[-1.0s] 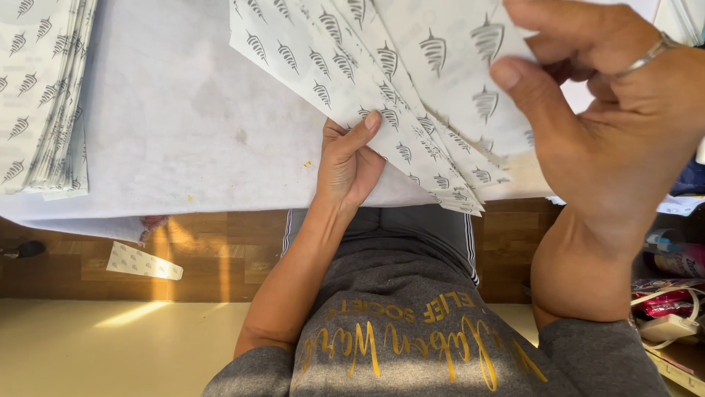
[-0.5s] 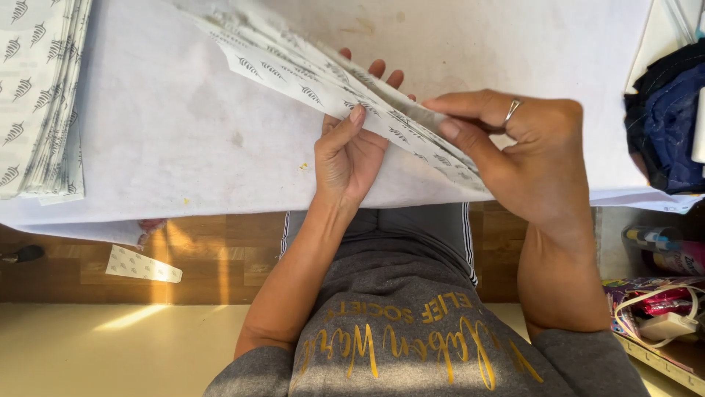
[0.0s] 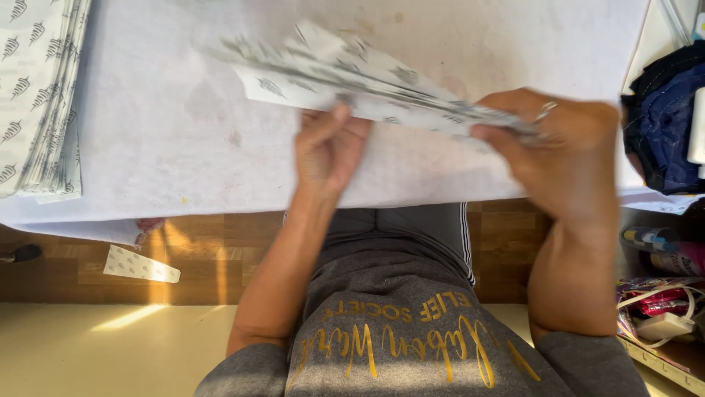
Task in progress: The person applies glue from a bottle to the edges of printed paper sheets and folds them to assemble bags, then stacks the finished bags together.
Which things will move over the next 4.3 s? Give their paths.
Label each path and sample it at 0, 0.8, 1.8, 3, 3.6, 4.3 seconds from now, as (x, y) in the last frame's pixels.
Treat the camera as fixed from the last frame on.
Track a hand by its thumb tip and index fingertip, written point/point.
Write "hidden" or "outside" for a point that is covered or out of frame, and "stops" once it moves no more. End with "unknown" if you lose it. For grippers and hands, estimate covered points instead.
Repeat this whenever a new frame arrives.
bunch of white leaf-printed paper pieces: (374, 88) (430, 122) (436, 135) stops
left hand: (352, 113)/(332, 61) (364, 136)/(344, 80) (391, 138)/(373, 93) stops
right hand: (471, 125)/(479, 108) (549, 123)/(561, 120) (568, 136)/(570, 135) (563, 145)/(566, 143) (563, 149)/(568, 145) (563, 156)/(594, 106)

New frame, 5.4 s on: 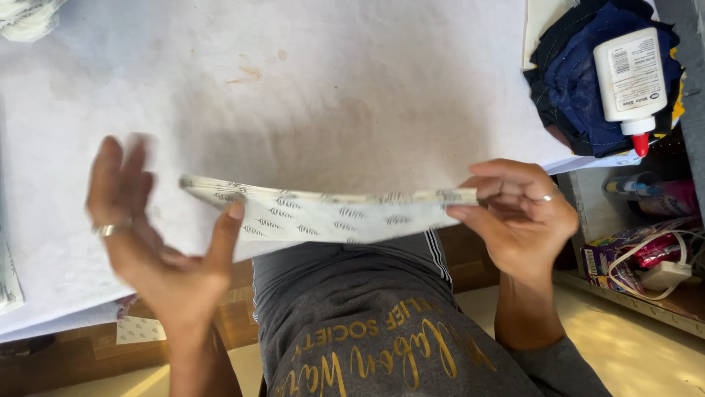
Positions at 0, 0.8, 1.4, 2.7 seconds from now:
bunch of white leaf-printed paper pieces: (331, 212) (256, 334) (333, 341) (315, 169)
left hand: (245, 205)/(134, 153) (421, 374)/(390, 373) (366, 293)/(370, 275) (262, 202)/(231, 165)
right hand: (448, 203)/(477, 174) (442, 350)/(465, 345) (378, 277)/(375, 266) (402, 157)/(403, 140)

